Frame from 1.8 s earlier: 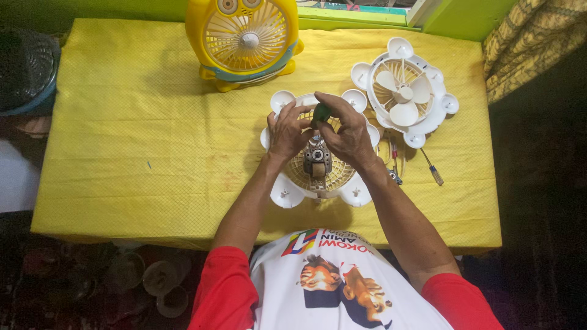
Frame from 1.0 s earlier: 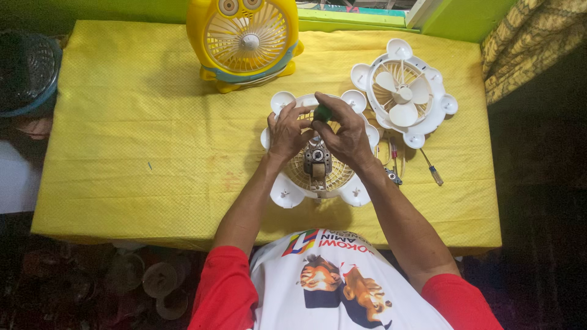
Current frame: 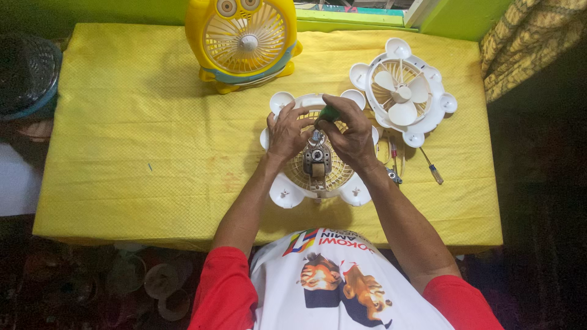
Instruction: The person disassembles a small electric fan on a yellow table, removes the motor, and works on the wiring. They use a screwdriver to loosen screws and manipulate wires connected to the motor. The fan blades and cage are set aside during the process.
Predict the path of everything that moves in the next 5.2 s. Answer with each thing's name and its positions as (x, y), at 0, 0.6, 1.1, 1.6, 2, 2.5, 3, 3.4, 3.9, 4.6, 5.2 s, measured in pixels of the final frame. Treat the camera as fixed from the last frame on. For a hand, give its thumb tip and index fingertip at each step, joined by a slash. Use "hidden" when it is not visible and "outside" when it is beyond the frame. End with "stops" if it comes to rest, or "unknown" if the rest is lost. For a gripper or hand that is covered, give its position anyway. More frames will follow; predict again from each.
green-handled screwdriver: (327, 115) (368, 119) (403, 136) (439, 164) (434, 170) (415, 178) (405, 182) (415, 169) (446, 183) stops
fan motor stator with wired switch: (317, 163) (317, 163) (317, 163) (317, 163) (317, 163) (317, 163) (317, 163) (317, 163) (331, 158) (324, 160) (323, 159)
left hand: (312, 135)/(315, 126) (322, 132)/(328, 133) (354, 144)/(355, 136) (395, 165)/(398, 157) (408, 173)/(416, 160) (413, 185)/(419, 165) (402, 190)/(407, 169) (417, 193)/(423, 180) (321, 142)/(325, 127) (314, 152)/(316, 129) (311, 151)/(316, 127)
right hand: (319, 123)/(323, 97) (373, 121)/(389, 96) (431, 135)/(453, 117) (489, 164)/(504, 156) (480, 180)/(489, 177) (453, 188)/(459, 188) (429, 197)/(437, 190) (437, 172)/(439, 170) (360, 150)/(360, 143) (326, 150)/(324, 144) (328, 142)/(327, 139)

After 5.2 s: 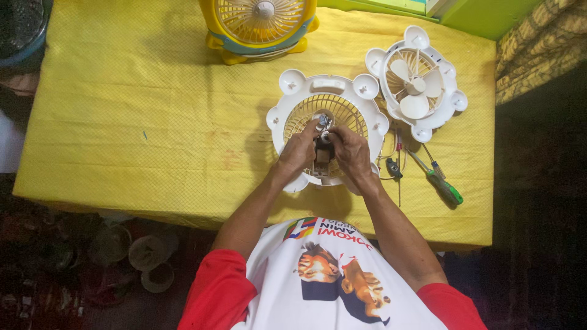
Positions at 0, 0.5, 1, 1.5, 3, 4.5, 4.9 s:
metal rotor with shaft: (326, 138) (340, 134) (353, 145) (359, 148) (358, 148) (396, 153) (435, 171)
left hand: (311, 141)/(318, 116) (337, 144)/(327, 108) (354, 159)/(341, 115) (358, 162)/(344, 118) (356, 164)/(343, 120) (371, 151)/(370, 133) (412, 171)/(415, 158)
right hand: (330, 134)/(329, 131) (360, 131)/(355, 128) (373, 143)/(369, 139) (377, 149)/(371, 144) (382, 145)/(376, 164) (408, 157)/(407, 153) (441, 171)/(439, 167)

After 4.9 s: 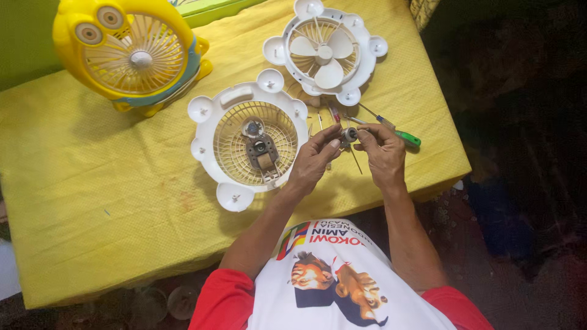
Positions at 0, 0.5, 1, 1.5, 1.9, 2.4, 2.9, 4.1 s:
metal rotor with shaft: (349, 135) (358, 138) (355, 138) (354, 140) (355, 140) (356, 146) (357, 152) (357, 152)
left hand: (336, 142)/(339, 127) (340, 136)/(338, 128) (339, 134)/(338, 128) (338, 135)/(340, 129) (344, 138)/(343, 132) (334, 144)/(342, 136) (235, 138)/(241, 129) (237, 136)/(250, 128)
right hand: (360, 131)/(357, 127) (360, 135)/(362, 134) (357, 137)/(355, 135) (354, 146)/(354, 140) (360, 151)/(356, 142) (357, 142)/(354, 138) (293, 129)/(288, 124) (277, 139)/(275, 128)

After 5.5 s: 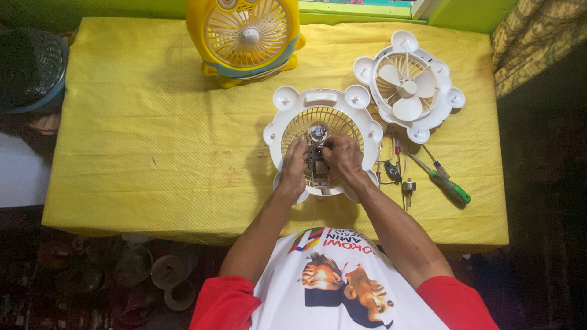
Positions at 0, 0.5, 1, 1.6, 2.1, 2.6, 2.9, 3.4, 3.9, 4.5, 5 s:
fan motor stator with wired switch: (318, 160) (319, 162) (321, 162) (321, 166) (321, 164) (323, 164) (324, 164) (327, 165) (334, 167) (338, 166) (339, 162)
left hand: (302, 139)/(304, 139) (305, 130)/(308, 115) (313, 129)/(314, 114) (305, 155)/(307, 130) (315, 158)/(308, 123) (314, 168)/(314, 128) (315, 168)/(315, 130) (317, 175)/(322, 134) (326, 186)/(337, 143) (327, 173)/(340, 140) (329, 171)/(337, 147)
right hand: (326, 149)/(326, 145) (329, 149)/(324, 143) (331, 148)/(325, 144) (332, 152)/(326, 147) (333, 151)/(329, 145) (334, 150)/(329, 145) (334, 151)/(330, 145) (332, 151)/(331, 146) (350, 141)/(345, 137) stops

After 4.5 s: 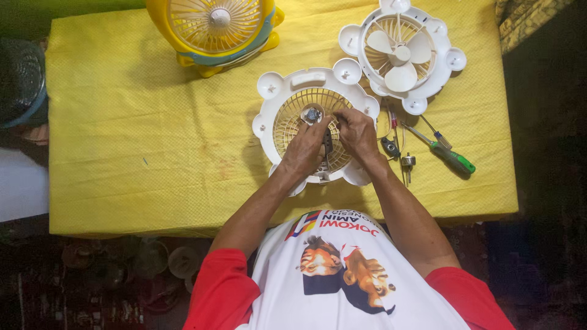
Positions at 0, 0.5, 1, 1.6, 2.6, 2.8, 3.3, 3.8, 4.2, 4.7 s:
fan motor stator with wired switch: (327, 145) (326, 141) (327, 141) (322, 140) (320, 149) (319, 148) (318, 150) (337, 159) (341, 177) (350, 191)
left hand: (317, 154)/(326, 117) (318, 151)/(324, 125) (325, 158)/(326, 129) (322, 160)/(320, 128) (318, 162)/(313, 135) (317, 162)/(313, 136) (319, 165)/(313, 128) (337, 175)/(336, 136) (341, 192)/(340, 164) (347, 204)/(352, 179)
right hand: (340, 115)/(336, 112) (339, 116)/(336, 111) (339, 118)/(335, 115) (344, 114)/(338, 111) (319, 123)/(314, 110) (317, 124)/(315, 111) (328, 120)/(325, 108) (360, 127)/(364, 112) (366, 151)/(375, 139) (372, 170)/(386, 162)

